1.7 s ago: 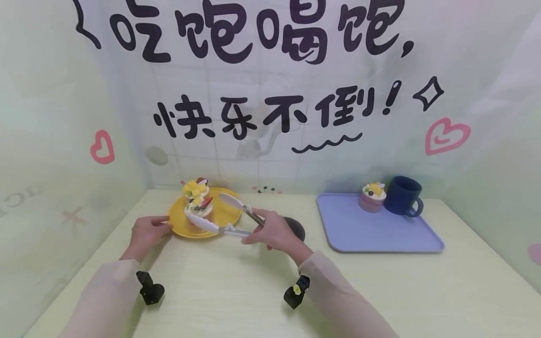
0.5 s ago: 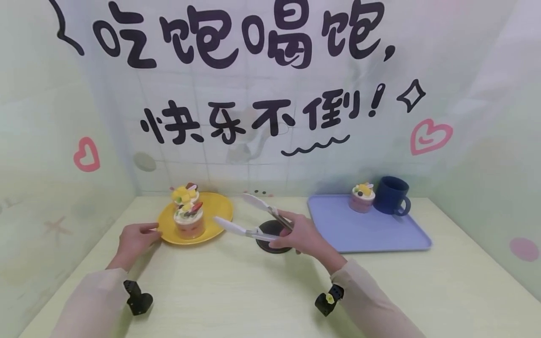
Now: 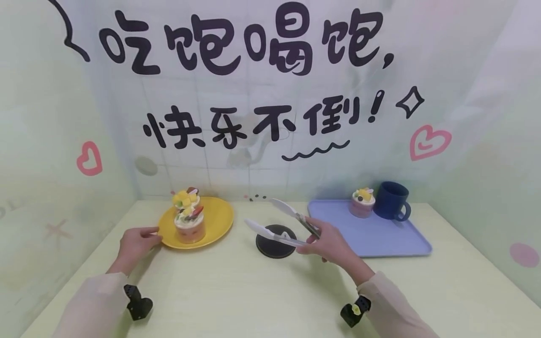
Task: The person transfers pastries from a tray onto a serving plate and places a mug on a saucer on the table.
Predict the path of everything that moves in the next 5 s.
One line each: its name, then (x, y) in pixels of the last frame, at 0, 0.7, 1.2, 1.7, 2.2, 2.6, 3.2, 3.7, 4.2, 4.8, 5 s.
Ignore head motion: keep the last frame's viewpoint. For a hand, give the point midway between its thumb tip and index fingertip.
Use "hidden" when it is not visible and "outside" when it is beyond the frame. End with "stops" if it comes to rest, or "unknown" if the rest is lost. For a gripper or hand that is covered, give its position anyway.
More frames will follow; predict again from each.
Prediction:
white-tipped metal tongs: (295, 231) (327, 233) (350, 233) (372, 234) (384, 239) (392, 242) (394, 240) (390, 237) (387, 234) (383, 231) (382, 230)
right hand: (292, 232) (321, 231) (345, 233) (367, 235) (382, 244) (392, 249) (395, 247) (387, 242) (382, 237) (377, 232) (376, 231)

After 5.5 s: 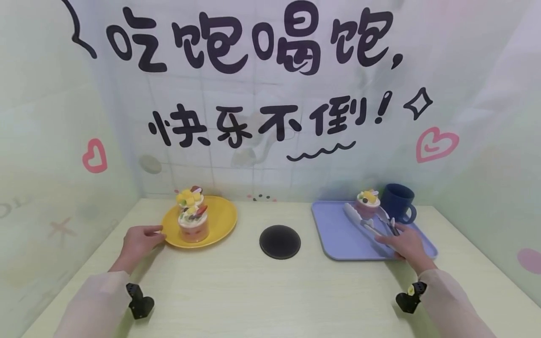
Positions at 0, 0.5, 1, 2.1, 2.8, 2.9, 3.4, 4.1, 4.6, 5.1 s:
white-tipped metal tongs: (384, 230) (382, 228) (382, 228) (381, 228) (383, 229) (383, 229) (383, 230) (382, 229) (376, 228) (369, 227)
pink fruit-topped cupcake: (368, 205) (368, 205) (368, 205) (367, 204) (368, 204) (368, 204) (367, 205) (364, 203) (356, 202) (348, 201)
right hand: (377, 231) (375, 230) (375, 231) (376, 232) (378, 233) (378, 233) (378, 234) (378, 233) (372, 231) (366, 230)

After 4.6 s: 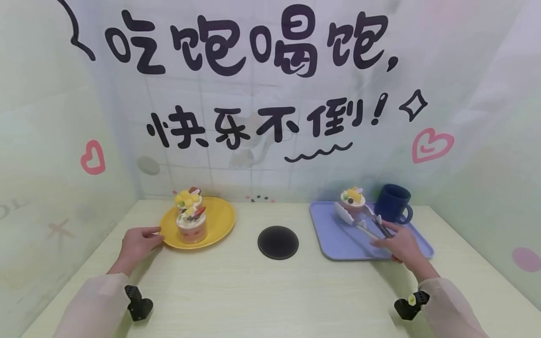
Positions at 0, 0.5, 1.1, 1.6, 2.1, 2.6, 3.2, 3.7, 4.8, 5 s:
white-tipped metal tongs: (373, 228) (365, 227) (357, 228) (345, 227) (334, 226) (325, 225) (312, 226) (300, 227) (280, 223) (273, 222)
pink fruit-topped cupcake: (353, 203) (345, 202) (336, 202) (323, 202) (313, 202) (304, 203) (289, 204) (278, 205) (256, 204) (249, 204)
right hand: (368, 231) (363, 230) (353, 229) (341, 228) (331, 227) (323, 227) (311, 227) (300, 229) (279, 224) (273, 224)

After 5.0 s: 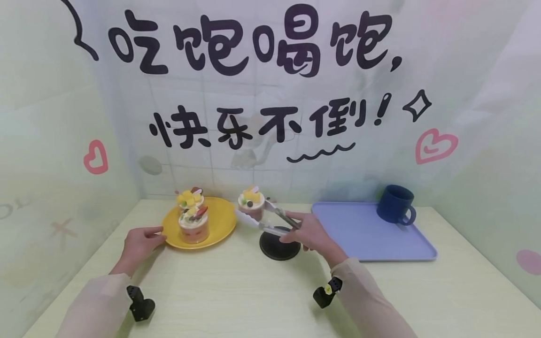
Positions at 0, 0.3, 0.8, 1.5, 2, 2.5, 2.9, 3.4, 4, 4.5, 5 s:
white-tipped metal tongs: (276, 223) (266, 222) (256, 221) (249, 221) (245, 221) (244, 222) (244, 222) (247, 223) (254, 224) (259, 225) (271, 227)
pink fruit-topped cupcake: (251, 204) (242, 204) (231, 206) (225, 208) (220, 209) stops
right hand: (275, 224) (265, 224) (255, 223) (247, 222) (241, 222) (239, 224) (240, 223) (244, 224) (252, 224) (257, 225) (269, 225)

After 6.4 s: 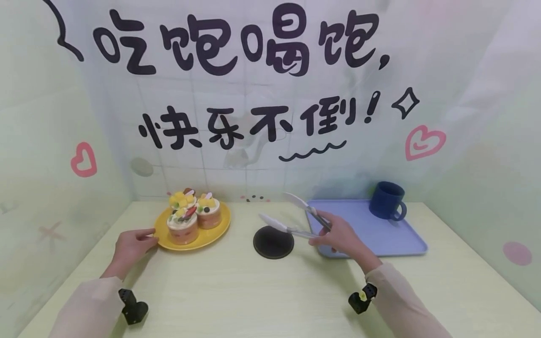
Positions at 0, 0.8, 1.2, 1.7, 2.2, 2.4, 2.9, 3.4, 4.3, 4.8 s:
white-tipped metal tongs: (307, 225) (329, 227) (342, 227) (361, 230) (374, 233) (376, 235) (375, 237) (376, 241) stops
right hand: (305, 224) (327, 226) (340, 229) (358, 231) (371, 236) (372, 236) (372, 239) (373, 243) (376, 248) (378, 247)

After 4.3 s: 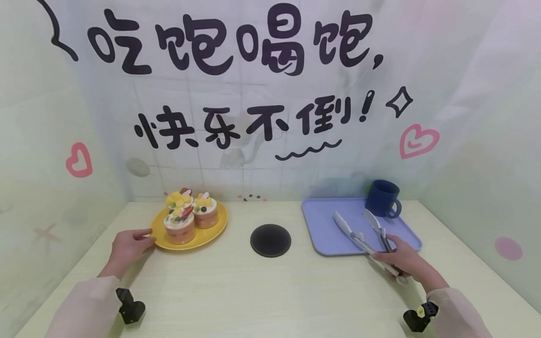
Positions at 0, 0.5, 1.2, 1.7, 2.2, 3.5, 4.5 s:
right hand: (372, 245) (373, 244) (394, 239) (401, 226) (398, 212) (390, 209) (381, 206)

